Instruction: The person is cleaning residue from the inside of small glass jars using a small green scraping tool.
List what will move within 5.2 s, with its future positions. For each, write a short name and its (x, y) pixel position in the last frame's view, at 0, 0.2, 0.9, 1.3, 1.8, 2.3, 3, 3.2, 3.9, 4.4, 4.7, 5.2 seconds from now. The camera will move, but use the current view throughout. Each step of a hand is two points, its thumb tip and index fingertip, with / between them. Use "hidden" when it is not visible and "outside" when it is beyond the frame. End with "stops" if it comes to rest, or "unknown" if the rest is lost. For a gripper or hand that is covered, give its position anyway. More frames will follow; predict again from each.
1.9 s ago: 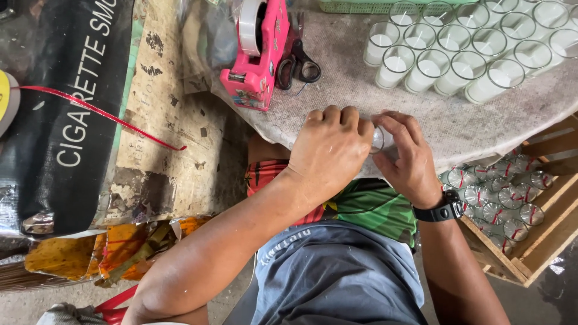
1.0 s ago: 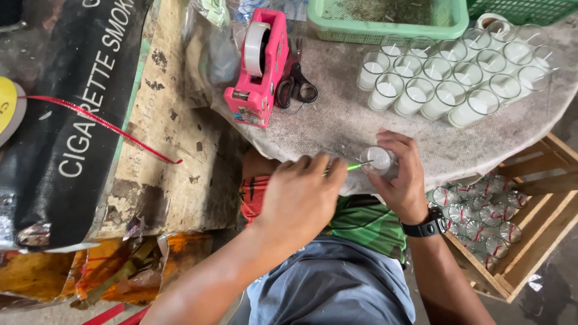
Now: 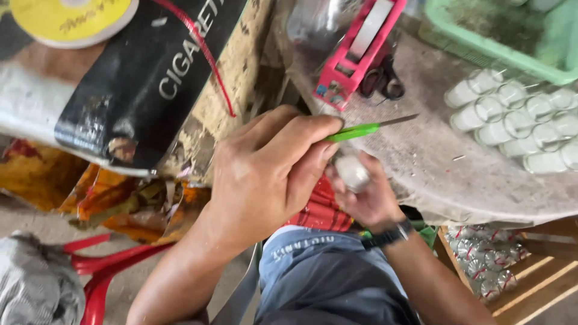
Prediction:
green utility knife: (354, 132) (355, 133) (388, 225) (387, 209) (389, 213) (393, 219) (389, 210) (388, 210) (385, 186) (419, 203) (396, 173) (418, 218)
small glass candle jar: (351, 172) (338, 194) (408, 225) (413, 228) (413, 230) (415, 229) (415, 227) (415, 226) (434, 222) (444, 234) (437, 228) (443, 233)
left hand: (328, 141)/(334, 123) (333, 145)/(336, 126) (359, 232)/(365, 218) (368, 217)/(361, 217) (370, 222)/(361, 219) (370, 227)/(361, 222) (365, 217)/(363, 210) (365, 215)/(362, 210) (381, 193)/(376, 177) (410, 205)/(406, 190) (385, 185)/(386, 162) (389, 229)/(395, 210)
right hand: (362, 152)/(334, 159) (324, 204)/(333, 180) (397, 229)/(418, 203) (390, 234)/(412, 208) (395, 236)/(420, 214) (395, 233)/(424, 212) (395, 232)/(421, 208) (393, 232)/(419, 208) (457, 233)/(440, 188) (488, 232)/(434, 196) (416, 246)/(461, 196) (423, 234)/(456, 214)

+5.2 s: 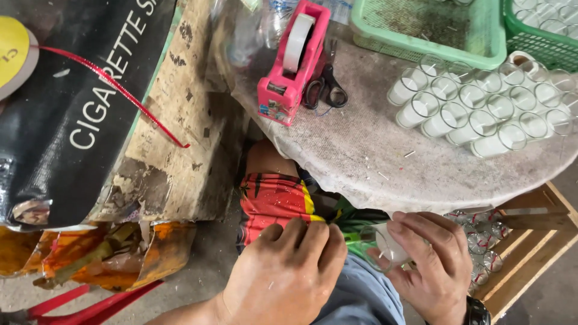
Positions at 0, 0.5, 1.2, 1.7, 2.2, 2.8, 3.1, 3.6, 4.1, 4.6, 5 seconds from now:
green utility knife: (352, 237) (357, 253) (338, 237) (338, 241) (292, 212) (301, 212) (297, 214) (298, 196) (286, 186) (297, 186) (294, 192)
small glass candle jar: (387, 245) (396, 251) (381, 253) (376, 248) (393, 242) (392, 173) (383, 147) (375, 186) (365, 225) (372, 112) (383, 90)
left hand: (325, 252)/(330, 232) (332, 260)/(328, 255) (328, 241)/(315, 253) (316, 254)/(309, 244) (287, 223)/(276, 207) (292, 219)/(284, 209) (288, 219)/(279, 213) (288, 202)/(288, 190) (277, 192)/(277, 182) (288, 191)/(288, 180) (290, 198)/(290, 186)
right hand: (370, 248)/(394, 224) (371, 246)/(410, 233) (355, 255)/(377, 229) (356, 252)/(376, 223) (370, 247)/(405, 221) (381, 183)/(403, 147) (373, 152)/(386, 125) (389, 193)/(391, 171) (385, 235)/(367, 206) (357, 130)/(375, 94) (376, 74)/(375, 49)

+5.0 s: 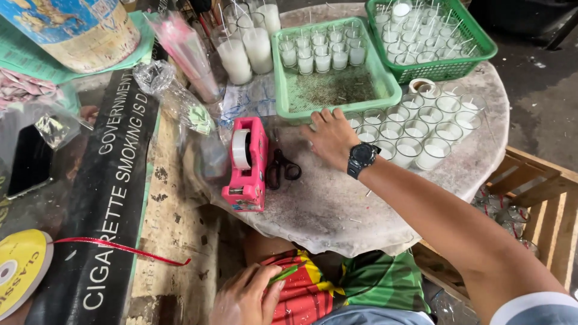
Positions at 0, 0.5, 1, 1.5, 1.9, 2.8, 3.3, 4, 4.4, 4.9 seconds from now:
green utility knife: (284, 274) (281, 255) (279, 258) (277, 261) (281, 273) (340, 296) (350, 307) (323, 288) outside outside
small glass candle jar: (329, 154) (330, 134) stops
small glass candle jar: (305, 61) (305, 61) (304, 59) (314, 61) (390, 224) (377, 291) (385, 293) (375, 293) (394, 288) (404, 294)
left hand: (281, 282)/(279, 270) (274, 262)/(276, 254) unknown
right hand: (316, 146)/(307, 130) (323, 91)/(329, 83) (308, 63)/(305, 50) (318, 64)/(322, 60) (403, 228)/(385, 197) (393, 262)/(350, 275) (389, 258)/(350, 283) (373, 324)/(357, 262) (383, 322)/(387, 265) (381, 309)/(393, 271)

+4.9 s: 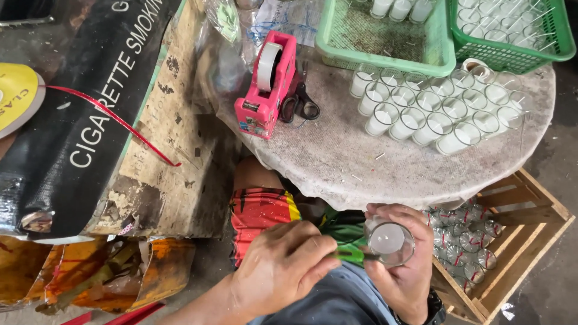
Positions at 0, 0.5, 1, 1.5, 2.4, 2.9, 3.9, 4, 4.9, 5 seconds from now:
green utility knife: (349, 254) (339, 241) (342, 248) (325, 233) (329, 243) stops
small glass candle jar: (389, 242) (385, 244) (368, 242) (372, 239) (371, 243) (368, 241) (360, 240) (360, 242) stops
left hand: (340, 261)/(332, 247) (330, 244)/(319, 237) (332, 252)/(327, 237) (318, 238)/(304, 232) (331, 253)/(310, 245) (325, 252)/(303, 249) (318, 244)/(301, 250) (322, 247)/(303, 251) (310, 247)/(305, 248) (308, 246)/(305, 247)
right hand: (365, 246)/(392, 216) (370, 240)/(393, 220) (354, 261)/(370, 214) (356, 239)/(375, 218) (363, 239)/(362, 228) (362, 234)/(358, 227) (350, 237)/(355, 226) (349, 238)/(355, 227) (346, 242)/(357, 228) (345, 242)/(355, 228)

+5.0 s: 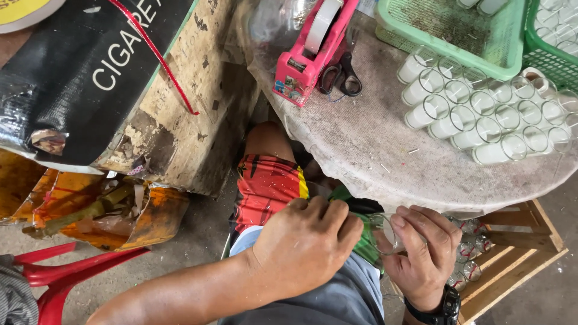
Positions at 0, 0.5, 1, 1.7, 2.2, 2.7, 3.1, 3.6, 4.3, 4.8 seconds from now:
green utility knife: (366, 227) (366, 229) (366, 229) (372, 210) (388, 225) (380, 213) (373, 203) (392, 239) (372, 234) (373, 237)
small glass candle jar: (392, 233) (388, 230) (387, 231) (400, 228) (402, 238) (405, 238) (407, 234) (395, 239) (405, 243) (408, 251)
left hand: (346, 227)/(342, 228) (343, 230)/(339, 235) (343, 230)/(341, 233) (366, 216)/(349, 207) (380, 231)/(367, 218) (372, 220)/(361, 210) (363, 212)/(358, 191) (384, 242)/(375, 227) (364, 237)/(357, 220) (366, 238)/(354, 225)
right hand: (378, 229)/(396, 218) (377, 227)/(390, 217) (379, 226)/(391, 215) (401, 245)/(417, 194) (421, 252)/(397, 201) (423, 255)/(401, 199) (392, 252)/(408, 205) (389, 256)/(394, 209) (409, 270)/(387, 217) (402, 279)/(402, 229)

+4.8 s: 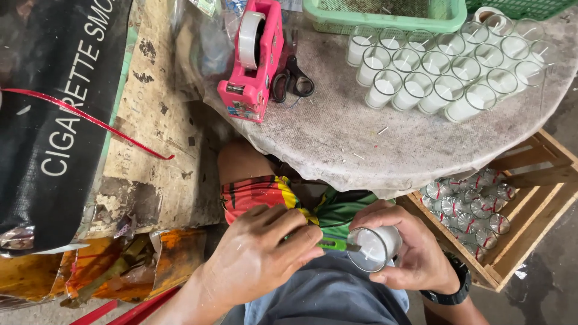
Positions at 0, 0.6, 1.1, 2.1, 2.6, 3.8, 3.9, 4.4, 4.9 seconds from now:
green utility knife: (331, 244) (337, 248) (327, 216) (342, 234) (346, 239) (335, 233) (333, 234) (328, 228) (326, 228)
small glass candle jar: (373, 247) (377, 241) (366, 220) (362, 225) (370, 216) (381, 230) (381, 231) (376, 229) (375, 227)
left hand: (325, 247)/(311, 238) (328, 251)/(320, 239) (315, 223)/(314, 213) (337, 238)/(322, 234) (336, 241)/(327, 236) (330, 243)/(309, 238) (331, 244)/(306, 243) (316, 236)/(304, 237) (305, 238)/(301, 236)
right hand: (372, 277)/(363, 226) (395, 265)/(364, 220) (401, 211)/(359, 183) (386, 207)/(342, 198) (394, 198)/(349, 193) (370, 220)/(367, 211) (366, 223)/(364, 215) (358, 221)/(358, 214) (363, 220)/(359, 213)

